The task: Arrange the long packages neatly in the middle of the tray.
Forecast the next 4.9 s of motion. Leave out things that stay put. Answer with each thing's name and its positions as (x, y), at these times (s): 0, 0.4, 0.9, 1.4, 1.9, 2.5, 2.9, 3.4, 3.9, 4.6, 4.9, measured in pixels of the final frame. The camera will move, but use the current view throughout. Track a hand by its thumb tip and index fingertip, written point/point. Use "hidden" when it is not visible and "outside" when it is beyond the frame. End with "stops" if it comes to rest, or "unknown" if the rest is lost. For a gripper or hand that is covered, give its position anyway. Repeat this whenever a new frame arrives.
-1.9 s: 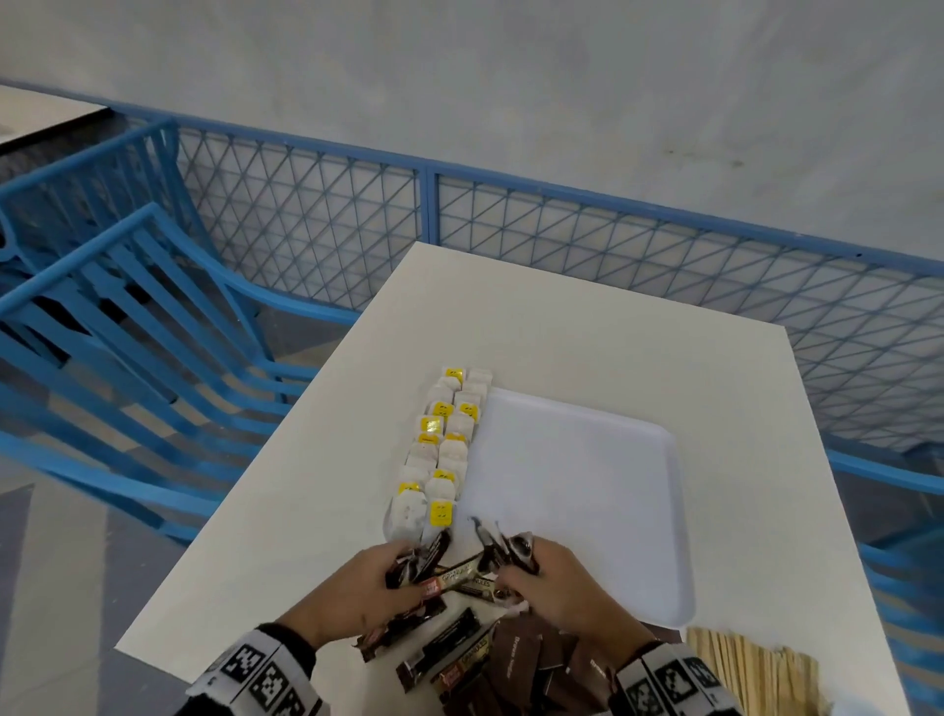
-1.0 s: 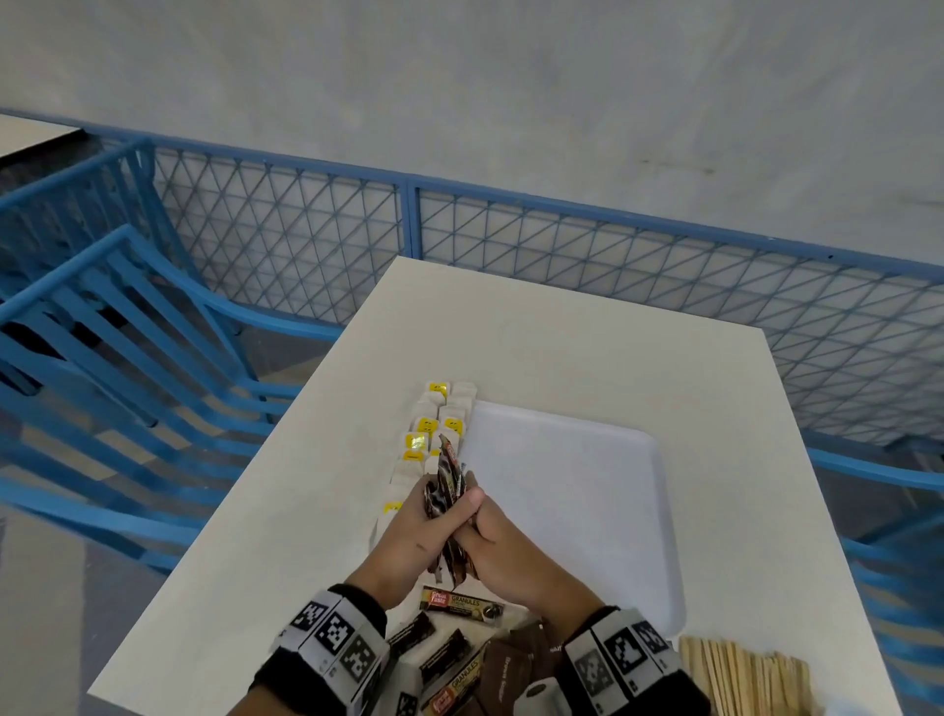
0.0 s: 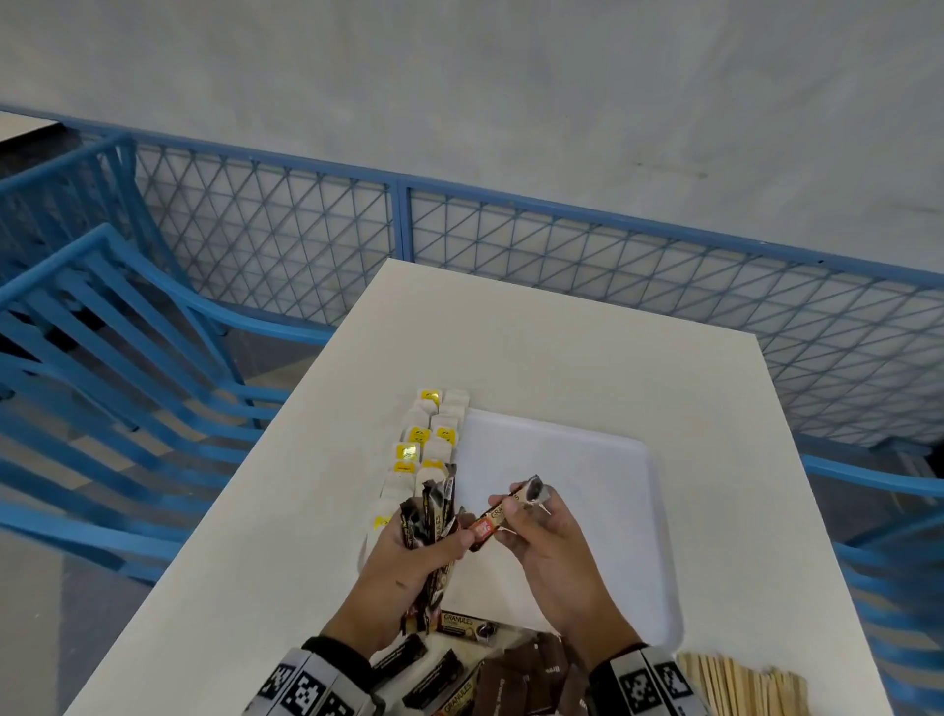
bunch of dark coffee stick packets: (431, 540) (435, 522) (432, 519) (412, 504) (371, 492) (383, 490) (391, 494) (421, 510) (413, 514) (398, 501) (408, 497)
black and gold coffee stick packet: (503, 512) (501, 522) (498, 527) (482, 502) (505, 421) (493, 420) stops
black and gold coffee stick packet: hidden hidden hidden hidden hidden hidden hidden hidden (446, 527) (435, 502) (429, 509)
left hand: (471, 536)/(464, 513) (465, 528)/(447, 511) (462, 523)/(444, 502) (444, 498)/(437, 476) (400, 475)/(384, 478) (416, 470)/(406, 469) (428, 466)/(423, 477) (469, 504)/(448, 476) (459, 510)/(443, 483) (431, 492)/(425, 479) (444, 497)/(452, 484)
right hand: (508, 499)/(509, 490) (497, 521)/(499, 515) (482, 531)/(485, 530) (506, 507)/(504, 507) (528, 425)/(526, 425) (515, 420)/(525, 424) (512, 420)/(516, 420) (454, 470)/(452, 473) (458, 495)/(458, 501) (452, 534)/(447, 519) (450, 508)/(449, 485)

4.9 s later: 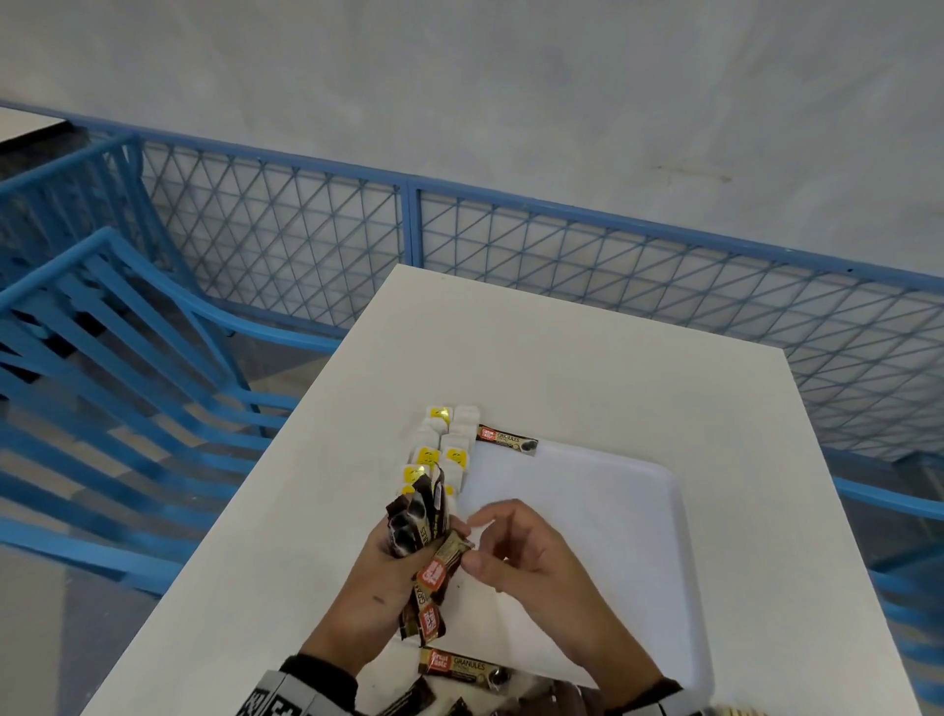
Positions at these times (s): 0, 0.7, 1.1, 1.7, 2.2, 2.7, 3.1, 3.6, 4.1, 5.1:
bunch of dark coffee stick packets: (417, 546) (404, 548) (402, 539) (390, 540) (401, 534) (413, 537) (421, 555) (414, 560) (399, 554) (394, 566)
black and gold coffee stick packet: (441, 565) (479, 542) (473, 536) (508, 466) (504, 451) stops
black and gold coffee stick packet: hidden hidden hidden hidden hidden hidden (453, 517) (475, 517) (453, 533) (501, 463)
left hand: (458, 551)/(465, 527) (440, 513)/(441, 504) (443, 532)/(429, 511) (427, 515)/(423, 501) (436, 511)/(432, 502) (448, 509)/(445, 504) (475, 534)/(458, 500) (462, 538)/(450, 513) (443, 529)/(432, 515) (416, 518)/(425, 530)
right hand: (464, 559)/(463, 532) (493, 561)/(505, 548) (502, 539)/(497, 540) (542, 475)/(540, 470) (530, 453)/(533, 454) (511, 450)/(512, 449) (457, 486)/(456, 488) (464, 513)/(473, 519) (468, 552)/(469, 550) (527, 466)/(538, 463)

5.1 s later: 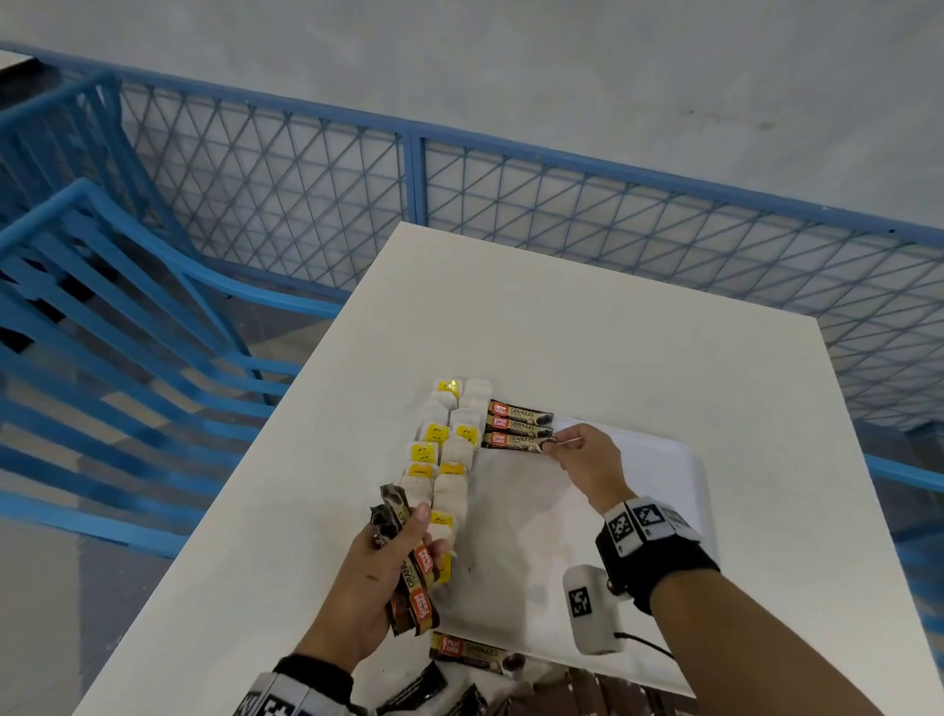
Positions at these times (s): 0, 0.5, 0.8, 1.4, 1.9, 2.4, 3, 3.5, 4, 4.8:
bunch of dark coffee stick packets: (403, 557) (412, 552) (415, 540) (422, 572) (390, 561) (377, 556) (386, 550) (391, 545) (388, 570) (396, 585)
black and gold coffee stick packet: hidden hidden hidden (464, 523) (474, 533) (513, 465) stops
black and gold coffee stick packet: hidden hidden hidden hidden hidden hidden hidden (417, 553) (451, 526) (477, 573)
left hand: (426, 505)/(436, 518) (428, 501)/(440, 513) (445, 499)/(451, 512) (471, 551)/(466, 528) (429, 538)/(428, 524) (402, 515)/(403, 518) (409, 509)/(408, 522) (415, 494)/(426, 513) (453, 540)/(430, 528) (451, 583)/(448, 579)
right hand: (542, 444)/(554, 441) (538, 444)/(554, 437) (454, 524)/(459, 549) (467, 541)/(470, 534) (511, 526)/(501, 518) (541, 469)/(551, 467) (537, 451)/(551, 454) (413, 569)/(428, 580) (451, 556)/(470, 572) (505, 548)/(504, 550)

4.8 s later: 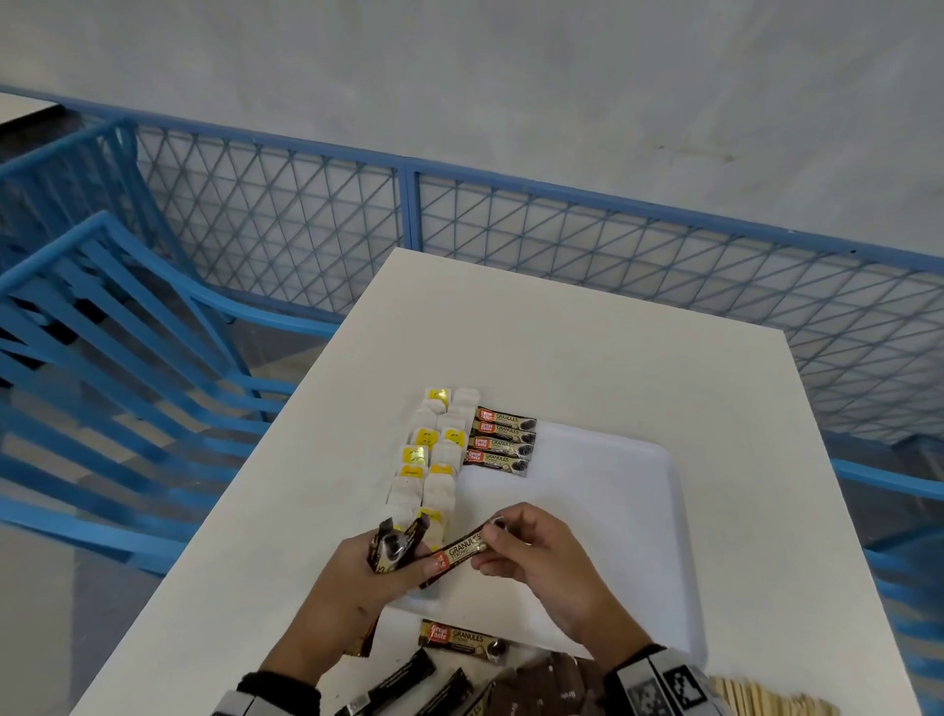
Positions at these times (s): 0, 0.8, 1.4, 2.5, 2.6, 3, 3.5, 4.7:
bunch of dark coffee stick packets: (386, 564) (360, 564) (379, 545) (420, 573) (412, 576) (384, 552) (369, 572) (398, 577)
black and gold coffee stick packet: (460, 552) (495, 477) (487, 474) (494, 479) stops
black and gold coffee stick packet: hidden hidden (407, 567) (459, 572) (462, 573) (468, 545) (492, 493) (490, 496)
left hand: (437, 562)/(434, 559) (388, 510)/(393, 524) (396, 518)/(405, 500) (458, 586)/(447, 581) (457, 587)/(436, 591) (416, 556)/(421, 556) (381, 556)/(388, 552) (446, 572)/(446, 557)
right hand: (486, 531)/(486, 533) (521, 483)/(528, 482) (498, 475)/(504, 480) (468, 556)/(463, 540) (478, 556)/(476, 547) (508, 538)/(503, 534) (521, 499)/(532, 498) (478, 560)/(471, 552)

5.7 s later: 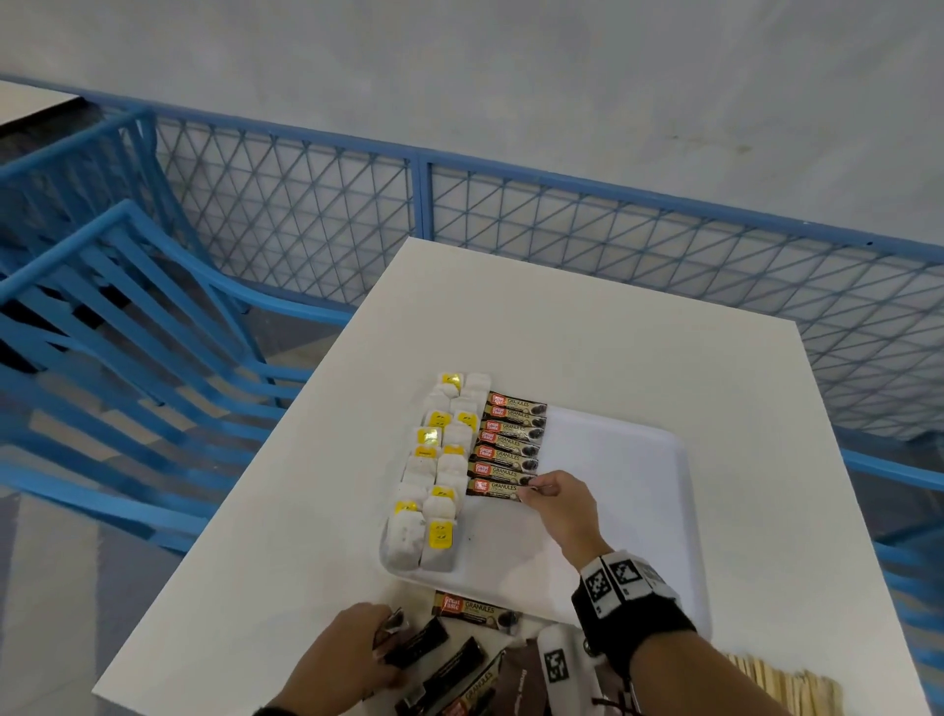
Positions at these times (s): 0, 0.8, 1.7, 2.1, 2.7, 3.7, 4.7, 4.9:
bunch of dark coffee stick packets: (389, 627) (423, 632) (394, 635) (378, 630) (437, 559) (417, 540) (379, 552) (383, 555)
black and gold coffee stick packet: hidden hidden hidden hidden (485, 556) (491, 552) (513, 516) (502, 508)
black and gold coffee stick packet: (476, 611) (467, 612) (486, 612) (495, 612) (538, 569) (541, 544) (575, 540) (557, 513)
black and gold coffee stick packet: (472, 689) (472, 689) outside hidden hidden hidden hidden hidden
left hand: (405, 672)/(385, 645) (428, 648)/(432, 627) (400, 656)/(386, 648) (412, 617)/(406, 612) (480, 579)/(469, 559) (459, 551)/(447, 536) (413, 536)/(415, 526) (417, 535)/(418, 528)
right hand: (520, 487)/(531, 485) (471, 617)/(471, 595) (486, 708)/(460, 666) (471, 620)/(466, 596) (500, 569)/(492, 546) (492, 547)/(497, 533) (543, 530)/(541, 536) (531, 518)/(540, 535)

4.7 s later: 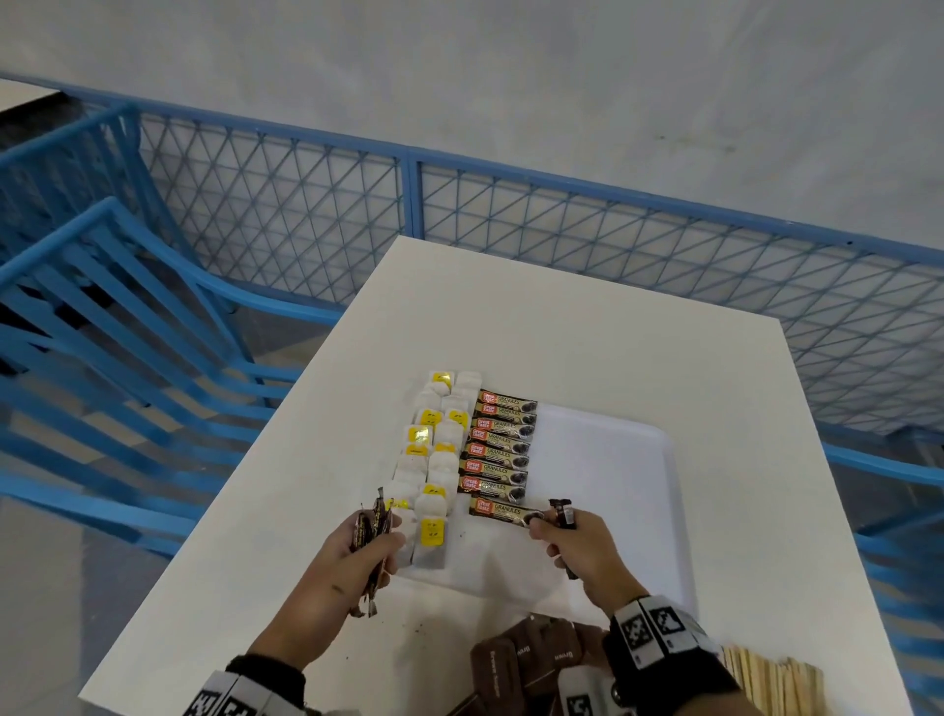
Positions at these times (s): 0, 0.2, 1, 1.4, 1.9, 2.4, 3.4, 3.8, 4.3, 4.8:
bunch of dark coffee stick packets: (370, 549) (375, 552) (381, 558) (389, 539) (414, 523) (397, 523) (382, 547) (397, 544) (400, 545) (387, 547)
black and gold coffee stick packet: (504, 512) (493, 504) stops
black and gold coffee stick packet: (565, 534) (547, 509) (536, 495) (523, 511) (490, 540) (472, 544) (485, 523) stops
black and gold coffee stick packet: hidden hidden hidden hidden hidden hidden (399, 556) (420, 556) (445, 579) (487, 544)
left hand: (405, 533)/(406, 523) (408, 532)/(409, 525) (414, 540)/(412, 535) (412, 540)/(420, 526) (457, 514)/(445, 520) (434, 530)/(427, 523) (399, 529)/(408, 519) (413, 534)/(425, 516) (432, 540)/(432, 531) (407, 545)/(406, 543)
right hand: (534, 525)/(532, 531) (522, 513)/(531, 531) (523, 501)/(527, 514) (509, 493)/(516, 484) (467, 554)/(464, 521) (497, 548)/(502, 540) (508, 519)/(520, 521) (495, 505)/(505, 503) (465, 550)/(467, 544) (518, 541)/(522, 541)

